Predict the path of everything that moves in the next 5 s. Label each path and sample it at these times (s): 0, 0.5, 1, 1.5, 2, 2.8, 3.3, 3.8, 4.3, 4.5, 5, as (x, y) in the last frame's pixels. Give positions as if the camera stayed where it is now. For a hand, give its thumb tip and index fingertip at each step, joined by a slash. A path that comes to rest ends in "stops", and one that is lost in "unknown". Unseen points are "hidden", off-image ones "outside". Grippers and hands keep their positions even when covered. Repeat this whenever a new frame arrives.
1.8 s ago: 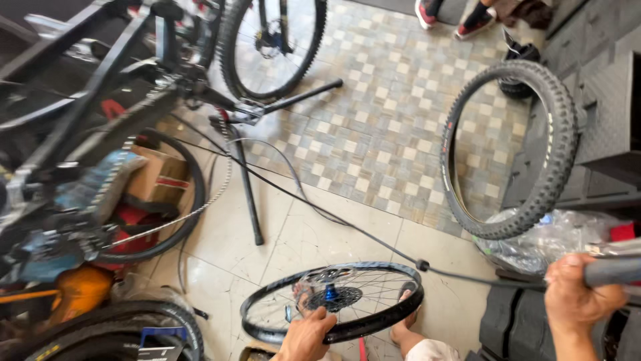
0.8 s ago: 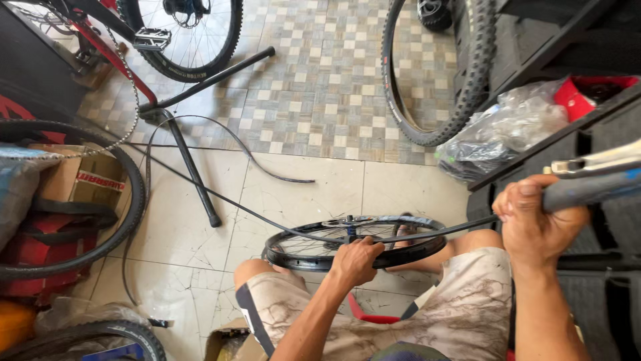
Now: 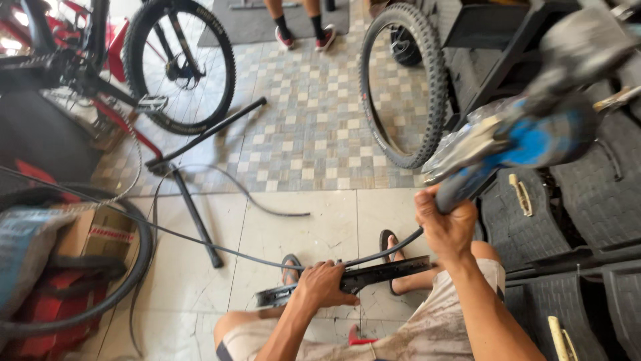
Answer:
black bicycle wheel without tire: (346, 281) (370, 331) (370, 331) (370, 331) (370, 331) (385, 320) (402, 310) (412, 302) (400, 307) (372, 307) (368, 314)
blue tire inflator with pressure gauge: (521, 140) (295, 253) (275, 243) (283, 249) (294, 254) (506, 115) (529, 103) (542, 98) (539, 105) stops
black air hose: (295, 267) (212, 247) (343, 292) (340, 303) (330, 306) (357, 249) (363, 235) (364, 218) (384, 261) (379, 275) (379, 242)
metal air blow gun: (618, 98) (618, 98) (618, 98) (618, 98) (618, 98) (618, 98) (618, 98) (618, 98) (618, 98) (618, 98) outside
left hand: (357, 302)/(340, 272) (344, 290)/(329, 234) (295, 249)/(296, 240) (302, 254)/(300, 246) (317, 263)/(313, 258) (388, 324)/(374, 301) (480, 311)/(464, 287) (482, 310)/(468, 286) (407, 310)/(397, 289) (343, 318)/(333, 299) (342, 332)/(332, 311)
right hand: (420, 197)/(421, 195) (344, 252)/(350, 241) (327, 265)/(320, 244) (335, 266)/(340, 266) (331, 288)/(332, 255) (491, 151)/(469, 127) (537, 135)/(503, 118) (534, 134)/(511, 117) (500, 169)/(502, 168) (507, 167)/(540, 163) (549, 135)/(560, 131)

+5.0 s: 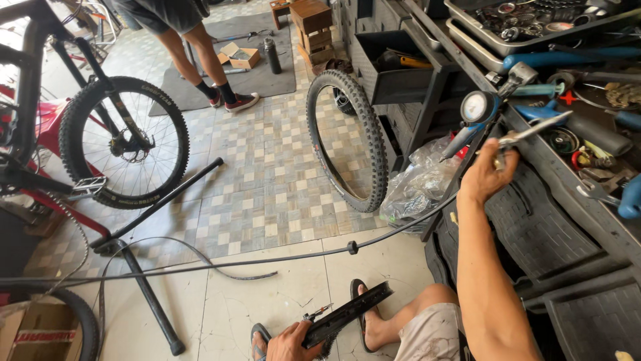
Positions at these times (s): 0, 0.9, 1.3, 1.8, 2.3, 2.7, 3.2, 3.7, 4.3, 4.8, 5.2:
black bicycle wheel without tire: (340, 319) outside outside outside outside (313, 356) (286, 337) (258, 294) (266, 298) (268, 304) (270, 310)
black air hose: (352, 248) (211, 341) (302, 332) (262, 355) outside (273, 326) (349, 199) outside outside outside outside
metal air blow gun: (523, 134) (243, 316) (207, 297) (205, 302) (219, 306) (305, 210) hidden hidden (250, 323) (227, 277) (238, 293)
left hand: (320, 343)/(310, 322) (231, 296)/(250, 297) (190, 278)/(208, 287) (196, 273)/(216, 286) (231, 278)/(253, 271) outside (253, 314)/(217, 330) (268, 277)/(241, 262) (287, 297)/(259, 282) (289, 294)/(256, 287) (290, 299)/(252, 298)
right hand: (494, 139)/(505, 136) (281, 311)/(275, 295) (286, 306)/(273, 272) (260, 294)/(266, 293) (262, 318)/(252, 283) (332, 186)/(338, 177) (364, 231)/(369, 217) (379, 274)/(384, 254) (290, 307)/(301, 290) (274, 270)/(278, 263) (278, 277)/(284, 269)

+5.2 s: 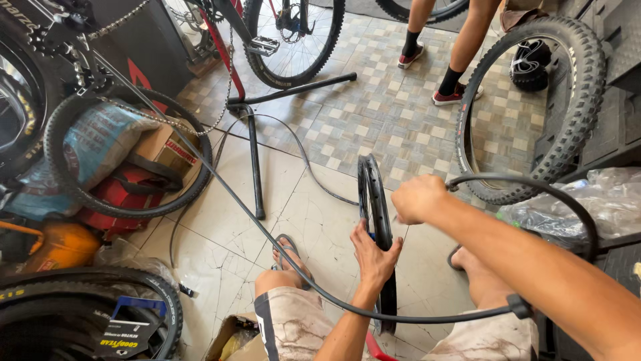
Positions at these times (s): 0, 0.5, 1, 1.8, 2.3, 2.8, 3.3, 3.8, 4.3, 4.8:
black bicycle wheel without tire: (377, 241) (378, 252) (373, 214) (373, 244) (373, 242) (372, 252) (368, 212) (370, 224) (371, 232) (371, 238)
black air hose: (421, 320) (426, 302) (422, 302) (425, 308) (428, 312) (428, 322) (422, 297) (420, 307) (418, 292) (421, 296)
metal air blow gun: (396, 213) (396, 211) (396, 208) hidden hidden (391, 228) (389, 222) (387, 216) (385, 210) hidden
left hand: (398, 242)/(363, 220) (396, 226)/(374, 212) (390, 238)/(382, 231) (387, 235)/(363, 210) (391, 249)/(370, 221) (393, 239)/(358, 220) (385, 222)/(377, 221) (394, 245)/(382, 249) (391, 245)/(374, 220) (387, 230)/(361, 204)
right hand: (403, 216)/(411, 212) (402, 211)/(410, 207) (402, 216)/(414, 213) (395, 222)/(403, 216) (396, 209)/(403, 208) (398, 225)/(409, 223) (398, 220)/(411, 215) (401, 205)/(406, 206) (394, 204)/(401, 202) (393, 220)/(405, 217)

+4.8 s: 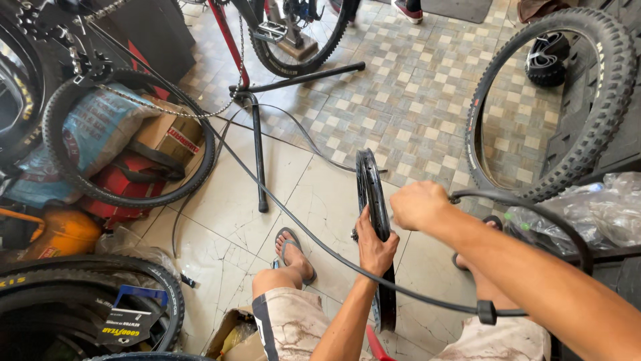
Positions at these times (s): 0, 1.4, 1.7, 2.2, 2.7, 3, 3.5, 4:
black bicycle wheel without tire: (376, 239) (377, 211) (374, 212) (379, 233) stops
black air hose: (426, 299) (415, 283) (418, 281) (419, 292) (413, 325) (405, 332) stops
left hand: (392, 230)/(366, 203) (400, 233)/(385, 227) (398, 232)/(381, 219) (396, 236)/(375, 208) (385, 233)/(382, 224) (383, 233)/(383, 228) (378, 228)/(373, 221) (379, 236)/(377, 231)
right hand: (399, 221)/(412, 218) (411, 228)/(420, 224) (409, 223)/(415, 221) (403, 220)/(415, 214) (392, 213)/(405, 217) stops

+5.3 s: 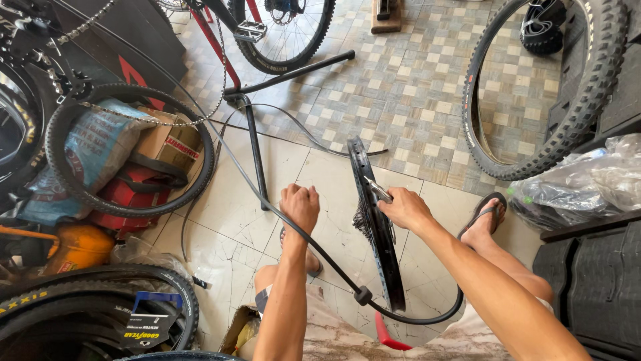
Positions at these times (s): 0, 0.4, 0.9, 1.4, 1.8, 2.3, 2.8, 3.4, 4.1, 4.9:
black bicycle wheel without tire: (376, 223) (375, 226) (375, 233) (383, 239) (380, 239) (382, 240) (382, 239) (380, 244) (379, 212) (378, 227)
black air hose: (363, 296) (367, 300) (415, 282) (441, 269) (446, 263) (444, 269) (437, 300) (449, 281) (456, 285) (453, 287)
metal air blow gun: (379, 191) (383, 197) (400, 221) (394, 220) (394, 229) (394, 240) (395, 251) (400, 244) (400, 205) (397, 212)
left hand: (313, 189)/(308, 196) (326, 201)/(316, 184) (346, 188)/(366, 186) (369, 192)/(390, 193) (373, 195)/(395, 197) (372, 195)/(394, 199) (372, 195)/(395, 201) (394, 202)/(380, 202) (395, 241)/(386, 235) (401, 236)/(357, 212)
right hand: (379, 204)/(387, 207) (380, 209)/(390, 211) (397, 231)/(417, 225) (400, 221)/(415, 218) (406, 230)/(418, 230) (399, 242)/(416, 235) (403, 255)/(416, 250) (413, 253)/(426, 249) (408, 219)/(420, 219) (402, 224)/(410, 222)

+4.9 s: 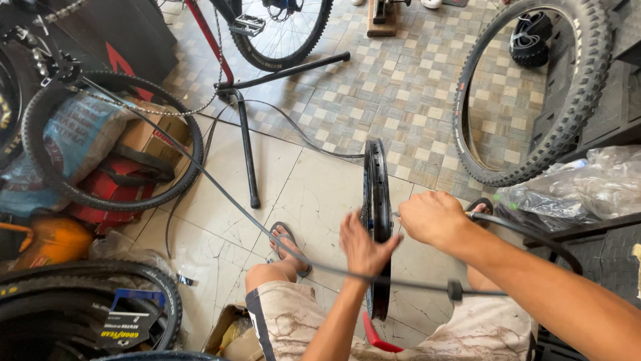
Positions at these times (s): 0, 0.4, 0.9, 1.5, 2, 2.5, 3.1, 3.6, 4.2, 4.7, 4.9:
black bicycle wheel without tire: (377, 229) (378, 236) (376, 214) (378, 209) (370, 226) (373, 239) (370, 237) (379, 211) (380, 217) stops
black air hose: (453, 290) (450, 292) (445, 278) (446, 270) (440, 270) (431, 266) (430, 276) (432, 296) (453, 288) (458, 281) (460, 281)
metal air blow gun: (398, 214) (402, 205) (402, 200) (400, 205) (393, 210) (396, 213) (404, 202) (398, 210) (395, 205) stops
left hand: (399, 238)/(356, 213) (394, 223)/(371, 197) (389, 220)/(376, 204) (389, 231)/(379, 213) (392, 219)/(360, 199) (392, 216)/(372, 198) (387, 218)/(377, 215) (390, 240)/(384, 232) (394, 233)/(379, 214) stops
right hand: (403, 225)/(410, 224) (403, 217)/(415, 214) (404, 211)/(415, 210) (405, 207)/(421, 208) (395, 211)/(409, 208) (400, 210)/(413, 210) (404, 207)/(418, 209) (403, 207)/(420, 210) (402, 209)/(412, 207) stops

